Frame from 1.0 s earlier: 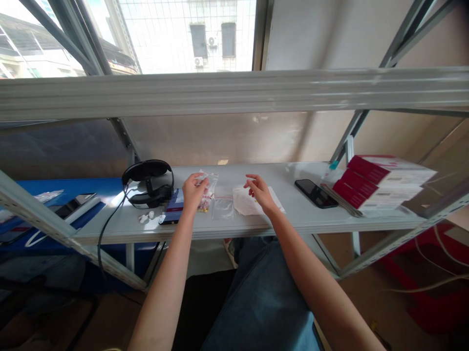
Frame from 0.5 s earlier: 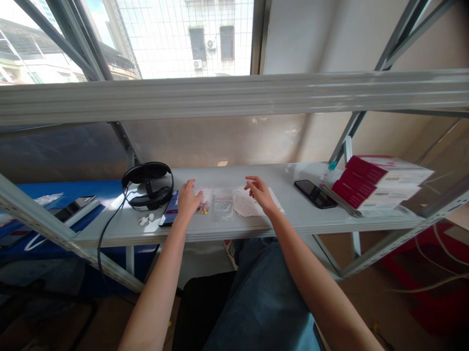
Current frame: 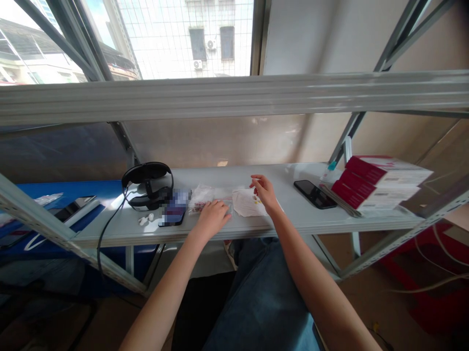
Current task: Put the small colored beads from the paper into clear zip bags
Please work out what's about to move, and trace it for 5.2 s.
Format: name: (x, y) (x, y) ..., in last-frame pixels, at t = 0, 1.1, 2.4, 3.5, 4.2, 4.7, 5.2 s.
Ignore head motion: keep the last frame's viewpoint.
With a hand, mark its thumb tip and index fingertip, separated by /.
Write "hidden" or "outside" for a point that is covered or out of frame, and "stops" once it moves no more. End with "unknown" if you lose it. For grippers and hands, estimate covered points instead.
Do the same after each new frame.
clear zip bag: (223, 203) (222, 204) (228, 195) (242, 199) stops
left hand: (229, 214)/(230, 212) (216, 196)/(215, 191) (227, 191)/(223, 185) (247, 202)/(242, 197) (241, 195)/(241, 198) (240, 195)/(241, 197) (249, 205)/(243, 197)
right hand: (254, 180)/(250, 177) (227, 207)/(227, 200) (240, 192)/(240, 193) (246, 193)/(245, 189) (244, 195)/(244, 194) (245, 194)/(239, 194) (244, 191)/(241, 197)

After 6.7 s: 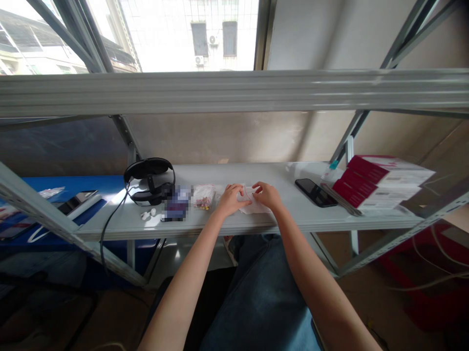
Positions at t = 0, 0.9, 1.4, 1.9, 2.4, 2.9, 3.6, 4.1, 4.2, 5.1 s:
left hand: (250, 203)/(243, 197) (250, 202)/(244, 195) (250, 202)/(245, 194) (250, 202)/(245, 195) (250, 202)/(244, 195) (249, 202)/(244, 195) (251, 201)/(245, 192) (244, 188)/(239, 181) (242, 186)/(240, 183) (235, 181)/(237, 187)
right hand: (256, 195)/(253, 188) (260, 200)/(255, 193) (259, 198)/(253, 191) (257, 191)/(253, 184) (263, 198)/(261, 191) (262, 198)/(258, 191) (245, 190)/(245, 186) (249, 183)/(249, 177) (248, 183)/(248, 177) (246, 183)/(241, 189)

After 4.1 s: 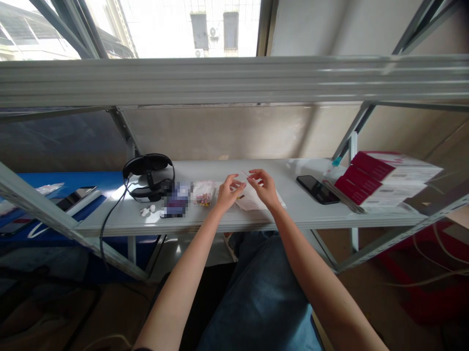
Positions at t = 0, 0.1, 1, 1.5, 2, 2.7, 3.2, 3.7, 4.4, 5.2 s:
clear zip bag: (243, 190) (243, 190) (238, 194) (238, 194) (238, 193) (240, 196) (241, 195) (242, 194) (224, 181) (204, 192)
left hand: (245, 184)/(239, 177) (242, 182)/(240, 179) (235, 177)/(237, 183) (234, 177)/(236, 187) (234, 180)/(237, 187) (240, 186)/(241, 192) (239, 184)/(241, 190) (238, 181)/(242, 189) (223, 176)/(218, 170) (203, 184)/(200, 175)
right hand: (250, 179)/(249, 173) (249, 179)/(248, 173) (246, 179)/(242, 185) (245, 180)/(245, 189) (247, 181)/(245, 189) (244, 185)/(246, 194) (245, 184)/(246, 193) (248, 182)/(250, 190) (255, 172)/(252, 174) (256, 172)/(253, 175)

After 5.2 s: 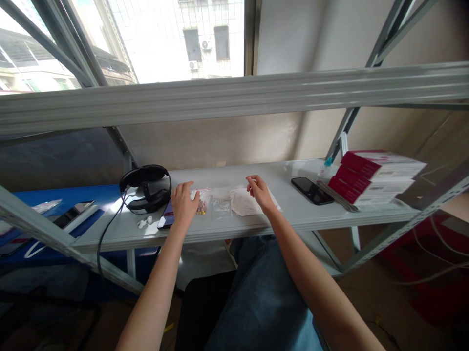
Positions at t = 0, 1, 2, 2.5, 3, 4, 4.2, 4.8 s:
clear zip bag: (221, 206) (220, 203) (240, 200) stops
left hand: (199, 192)/(196, 183) (226, 209)/(226, 212) (247, 205)/(243, 191) (242, 200)/(240, 197) (238, 194)/(239, 196) (236, 194)/(237, 198) (236, 196)/(237, 199) (238, 198)/(238, 201)
right hand: (250, 178)/(247, 181) (259, 196)/(257, 190) (259, 196)/(255, 191) (254, 195)/(251, 191) (242, 190)/(243, 197) (240, 195)/(239, 200) (242, 196)/(242, 199) (241, 193)/(238, 197)

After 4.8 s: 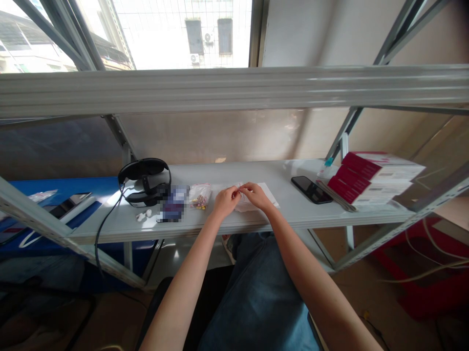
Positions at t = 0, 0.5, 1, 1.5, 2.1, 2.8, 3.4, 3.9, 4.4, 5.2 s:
left hand: (238, 194)/(238, 197) (247, 199)/(240, 183) (247, 200)/(240, 182) (246, 201)/(240, 185) stops
right hand: (241, 190)/(238, 193) (243, 186)/(241, 192) (242, 186)/(239, 193) (252, 193)/(250, 187) (251, 194)/(248, 189) (263, 191)/(260, 185) (261, 192)/(258, 187) (250, 187)/(248, 183) (262, 195)/(257, 189) (261, 195)/(259, 190)

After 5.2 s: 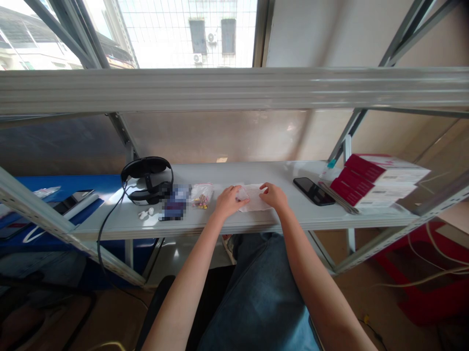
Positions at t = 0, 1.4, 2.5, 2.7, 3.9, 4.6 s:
left hand: (248, 201)/(242, 188) (248, 201)/(242, 188) (248, 201)/(242, 188) (248, 200)/(243, 188) (245, 191)/(241, 188) (231, 180)/(232, 186)
right hand: (263, 195)/(260, 190) (266, 194)/(262, 188) (250, 191)/(249, 186) (247, 191)/(246, 188) (249, 181)/(251, 173) (243, 187)/(246, 194)

